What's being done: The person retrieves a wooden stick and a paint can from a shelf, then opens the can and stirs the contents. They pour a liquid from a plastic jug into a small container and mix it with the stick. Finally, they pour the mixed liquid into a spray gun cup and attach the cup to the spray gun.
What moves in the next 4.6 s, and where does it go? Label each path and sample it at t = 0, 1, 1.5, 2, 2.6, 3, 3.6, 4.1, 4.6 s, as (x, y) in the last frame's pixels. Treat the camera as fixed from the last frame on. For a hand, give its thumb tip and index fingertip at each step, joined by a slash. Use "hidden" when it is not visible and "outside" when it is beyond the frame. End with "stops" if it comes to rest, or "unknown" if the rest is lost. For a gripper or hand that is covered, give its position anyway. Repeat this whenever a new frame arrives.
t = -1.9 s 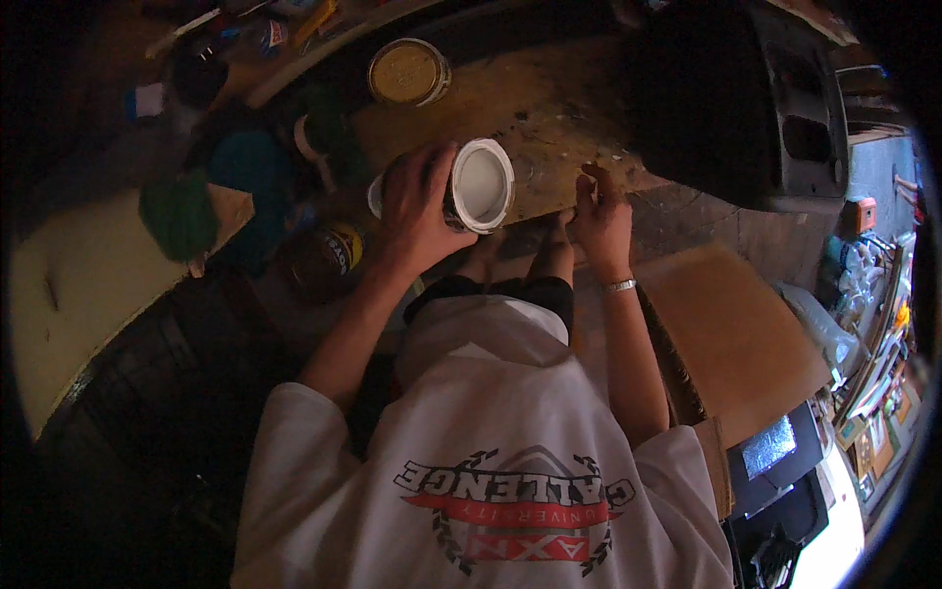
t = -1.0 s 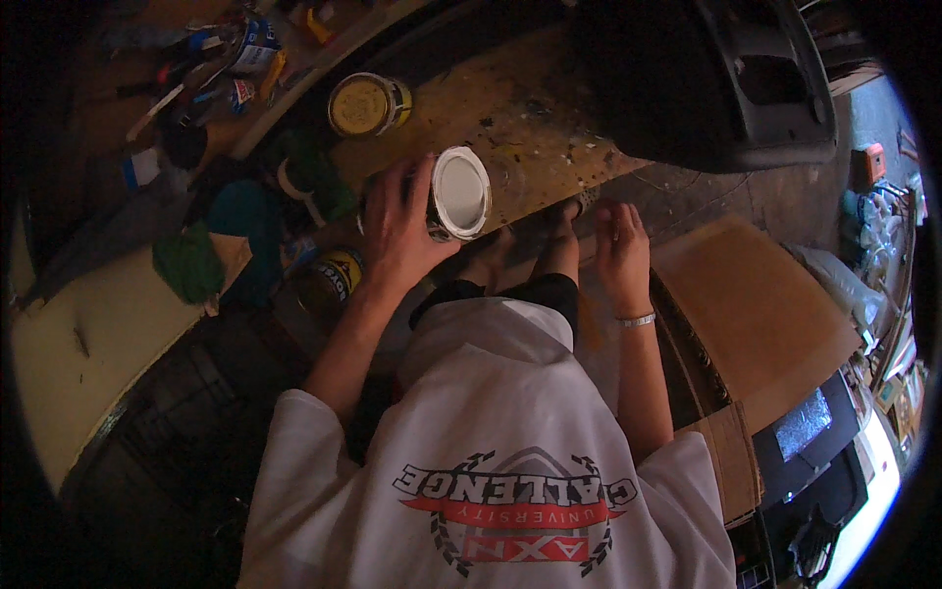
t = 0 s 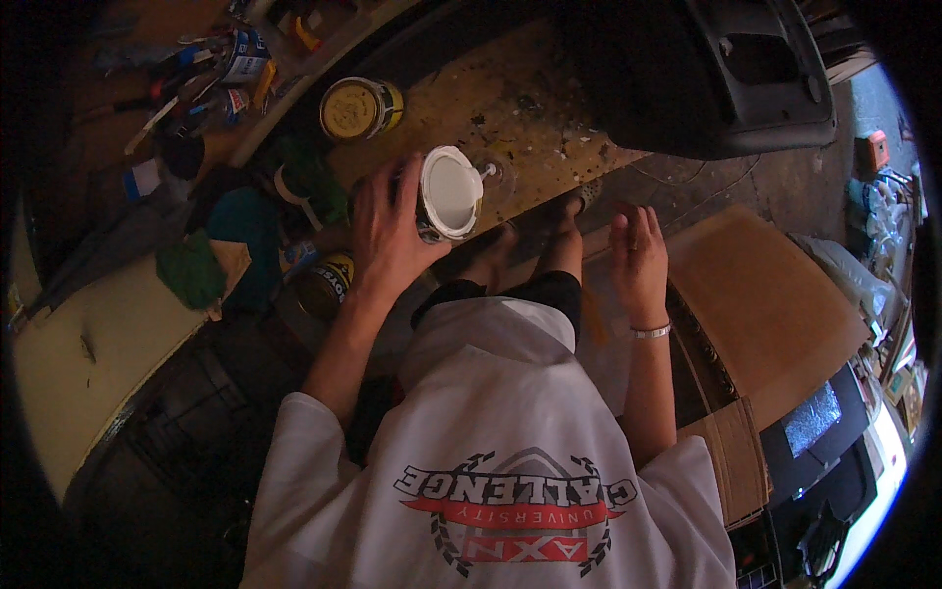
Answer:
flat wooden stirring stick: hidden (614, 216) (612, 212) (588, 218) (556, 220) (549, 223) (543, 230) (507, 244) (487, 245)
left hand: (441, 232)/(420, 153) (437, 239)/(410, 161) (437, 242)/(411, 162) (438, 240)/(412, 160) (437, 239)/(412, 157) (433, 238)/(413, 156) (437, 235)/(414, 155) (446, 240)/(397, 167) (453, 233)/(404, 169)
right hand: (620, 217)/(621, 211) (635, 236)/(640, 212) (632, 244)/(638, 220) (610, 259)/(608, 234) (575, 270)/(572, 237) (573, 270)/(560, 241) (558, 281)/(553, 251) (533, 302)/(514, 275) (523, 321)/(495, 289)

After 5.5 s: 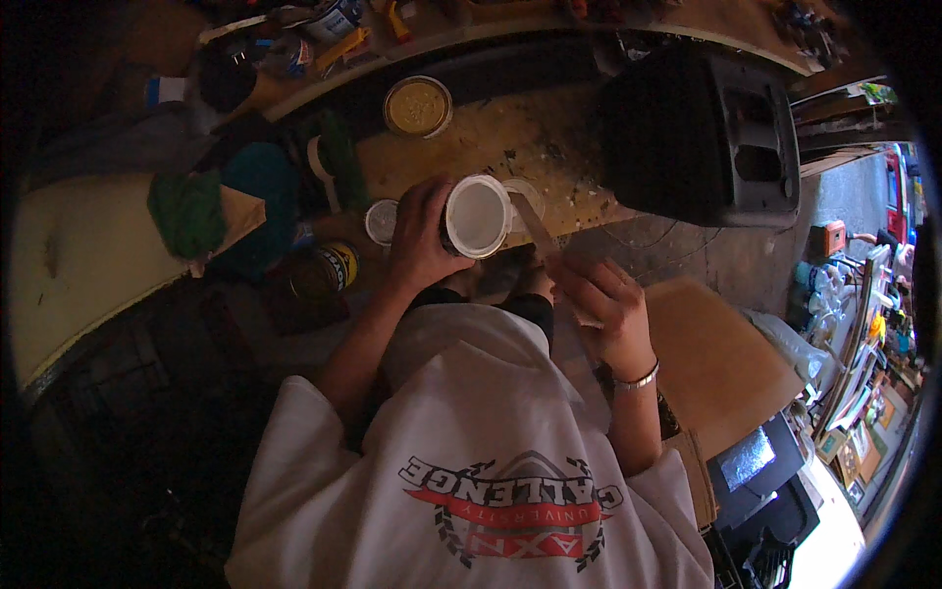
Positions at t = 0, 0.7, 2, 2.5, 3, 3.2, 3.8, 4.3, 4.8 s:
open can of white paint: (474, 216) (430, 210) (434, 186) stops
flat wooden stirring stick: (546, 247) (554, 229) (543, 203) stops
white ribbed plastic jug: hidden hidden hidden hidden hidden hidden (501, 251) (479, 352) (451, 355)
red screw cap: hidden hidden hidden hidden hidden hidden (493, 122) (524, 312) (481, 284)
left hand: (472, 252)/(450, 180) (465, 243)/(399, 192) (438, 244)/(376, 222) (410, 239)/(382, 215) (416, 223)/(390, 195) (448, 220)/(416, 169) (392, 238)/(448, 190) (418, 367)/(439, 342) (406, 317)/(429, 301)
right hand: (568, 305)/(555, 270) (561, 251)/(560, 233) unknown

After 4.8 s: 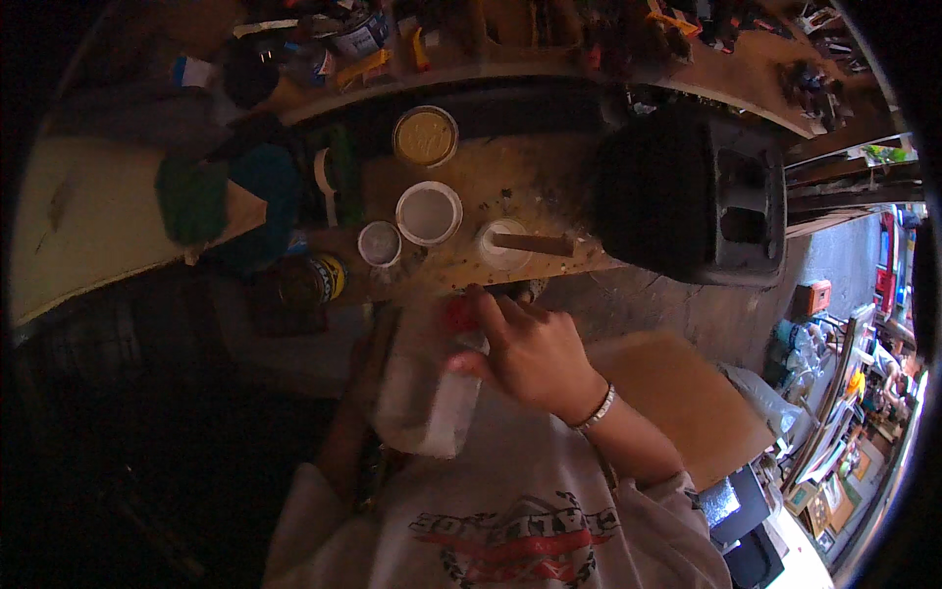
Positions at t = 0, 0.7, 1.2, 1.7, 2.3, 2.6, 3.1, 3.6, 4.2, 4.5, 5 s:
white ribbed plastic jug: (424, 380) (405, 369) (420, 340) (426, 343) (429, 344) (431, 345) (435, 344) stops
red screw cap: (462, 315) (484, 313) (528, 258) (554, 226) stops
left hand: (386, 337)/(410, 324) (372, 322)/(396, 314) (373, 322)/(396, 314) (371, 334)/(393, 326) (366, 340)/(387, 333) (368, 336)/(392, 329) stops
right hand: (460, 355)/(474, 300) (486, 346)/(483, 314) (552, 251)/(560, 238) (540, 255)/(556, 229) (541, 251)/(545, 235) (541, 248)/(544, 231) (538, 249)/(542, 231) (537, 246)/(541, 227) (538, 245)/(545, 224) (539, 244)/(549, 224) (549, 270)/(551, 266)

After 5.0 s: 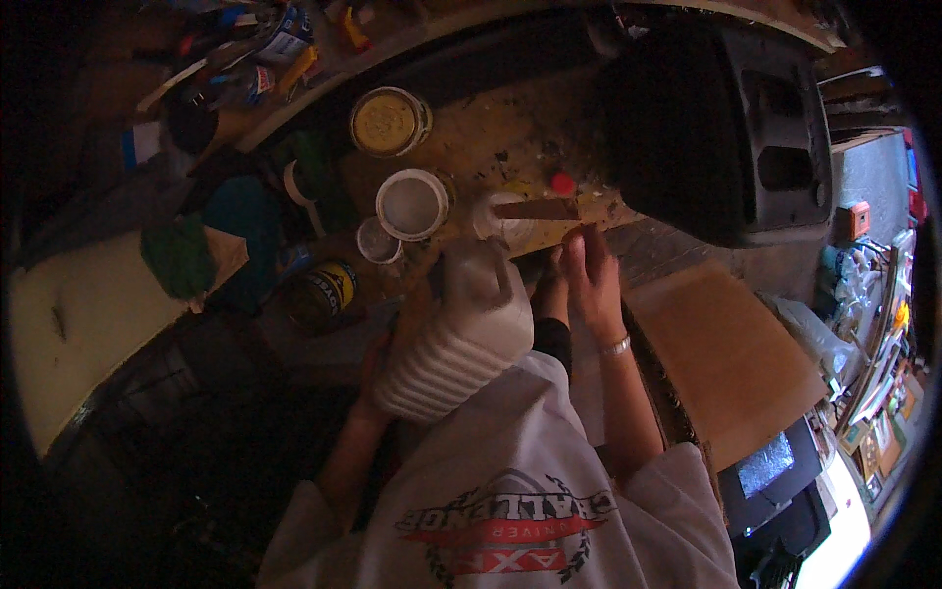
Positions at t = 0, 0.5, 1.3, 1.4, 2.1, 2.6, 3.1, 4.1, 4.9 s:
flat wooden stirring stick: (536, 211) (536, 211) (536, 211) (536, 211) (547, 235) (533, 279) (538, 265) (522, 277) (520, 273)
clear plastic mixing cup: (502, 216) (502, 216) (502, 216) (502, 216) (517, 239) (526, 260) (517, 258) stops
white ribbed plastic jug: (459, 331) (457, 319) (517, 77) (519, 86) (516, 102) stops
left hand: (382, 336)/(414, 326) (389, 331)/(409, 315) (523, 276)/(479, 235) (531, 267)/(480, 223) (544, 256)/(507, 202) (545, 285)/(513, 218) stops
right hand: (560, 242)/(563, 234) (474, 361)/(512, 350) (571, 87)/(573, 36) (557, 91)/(557, 45) (557, 249)/(572, 217) (542, 316)/(530, 283) (549, 291)/(543, 268) (540, 300)/(535, 275) (539, 295)/(531, 273)

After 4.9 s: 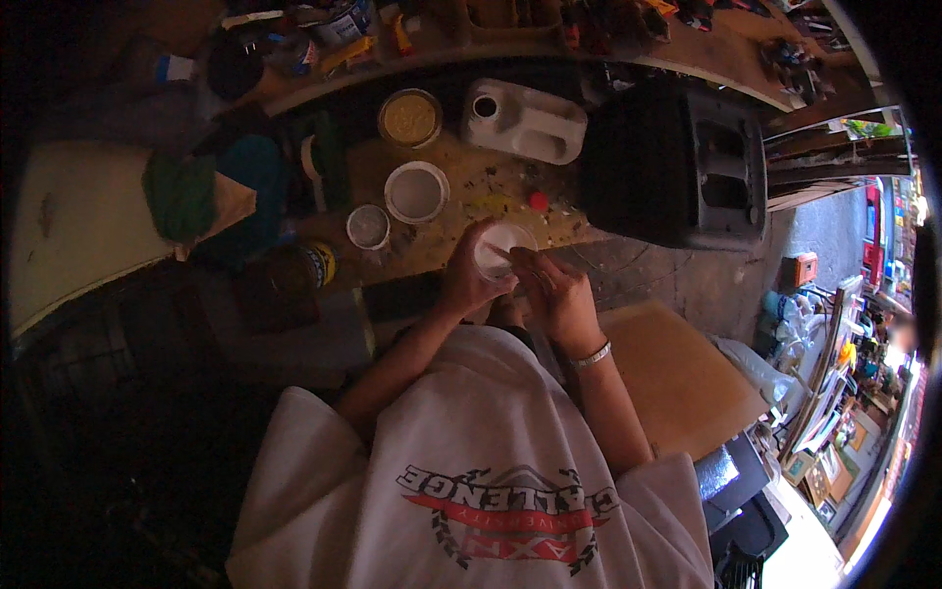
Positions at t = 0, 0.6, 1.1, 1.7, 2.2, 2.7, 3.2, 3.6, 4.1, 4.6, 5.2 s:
flat wooden stirring stick: (508, 256) (513, 248) (510, 243) (512, 253) (506, 254) (506, 249) (498, 249) (499, 250) (518, 253) (638, 269) (668, 384)
clear plastic mixing cup: (503, 250) (496, 248) (494, 246) (499, 241) (501, 242) (500, 243) (500, 242) (501, 237) (511, 234) (568, 240) (630, 344)
left hand: (515, 279)/(494, 219) (514, 274)/(491, 216) (513, 272)/(491, 215) (515, 271)/(492, 213) (517, 272)/(493, 214) (516, 271)/(493, 214) (521, 270)/(493, 210) (521, 266)/(493, 208) (528, 259)/(499, 200) (561, 263)/(535, 204) (588, 325)/(621, 275)
right hand: (521, 277)/(517, 256) (522, 266)/(521, 248) (522, 261)/(519, 243) (524, 267)/(520, 249) (523, 266)/(519, 249) (520, 267)/(517, 247) (529, 264)/(520, 243) (530, 255)/(524, 238) (539, 257)/(533, 242) (583, 263)/(584, 244) (630, 332)/(636, 334)

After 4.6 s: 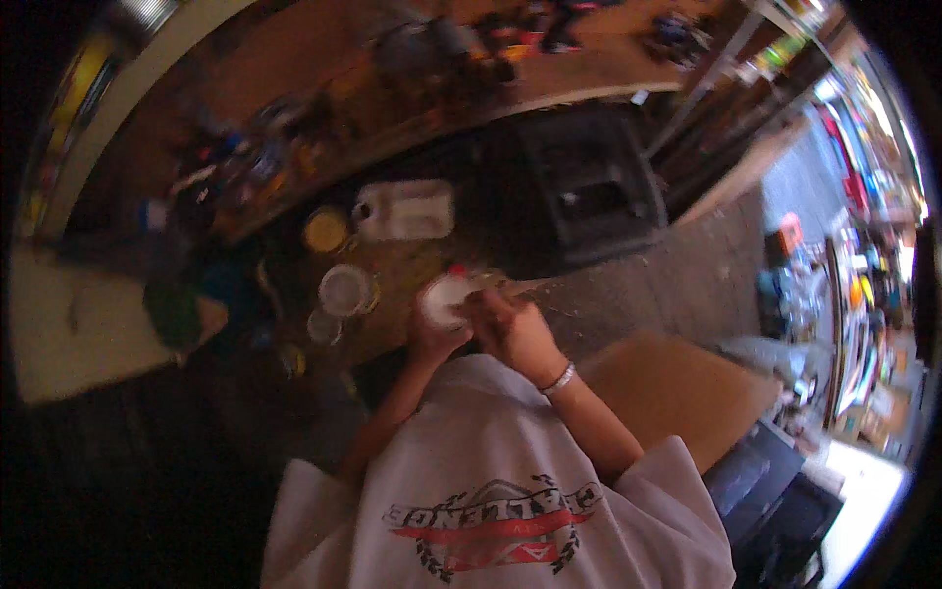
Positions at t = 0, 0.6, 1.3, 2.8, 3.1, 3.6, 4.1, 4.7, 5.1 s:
flat wooden stirring stick: (471, 311) (584, 434) (637, 491) (430, 272) stops
clear plastic mixing cup: (449, 302) (544, 398) (607, 480) (416, 289) (422, 285) stops
left hand: (477, 323)/(437, 279) (513, 372)/(527, 318) (569, 432)/(607, 384) (446, 295)/(415, 264) (454, 303)/(426, 271) (433, 354)/(427, 344) (432, 365)/(432, 362) (380, 362)/(376, 353) (222, 318)/(209, 308)
right hand: (473, 317)/(467, 301) (528, 368)/(538, 368) (617, 493)/(631, 493) (538, 405)/(547, 397) (529, 391)/(538, 384) (487, 377)/(494, 362) (467, 405)/(469, 386) (512, 396)/(513, 385) (479, 399)/(480, 386)

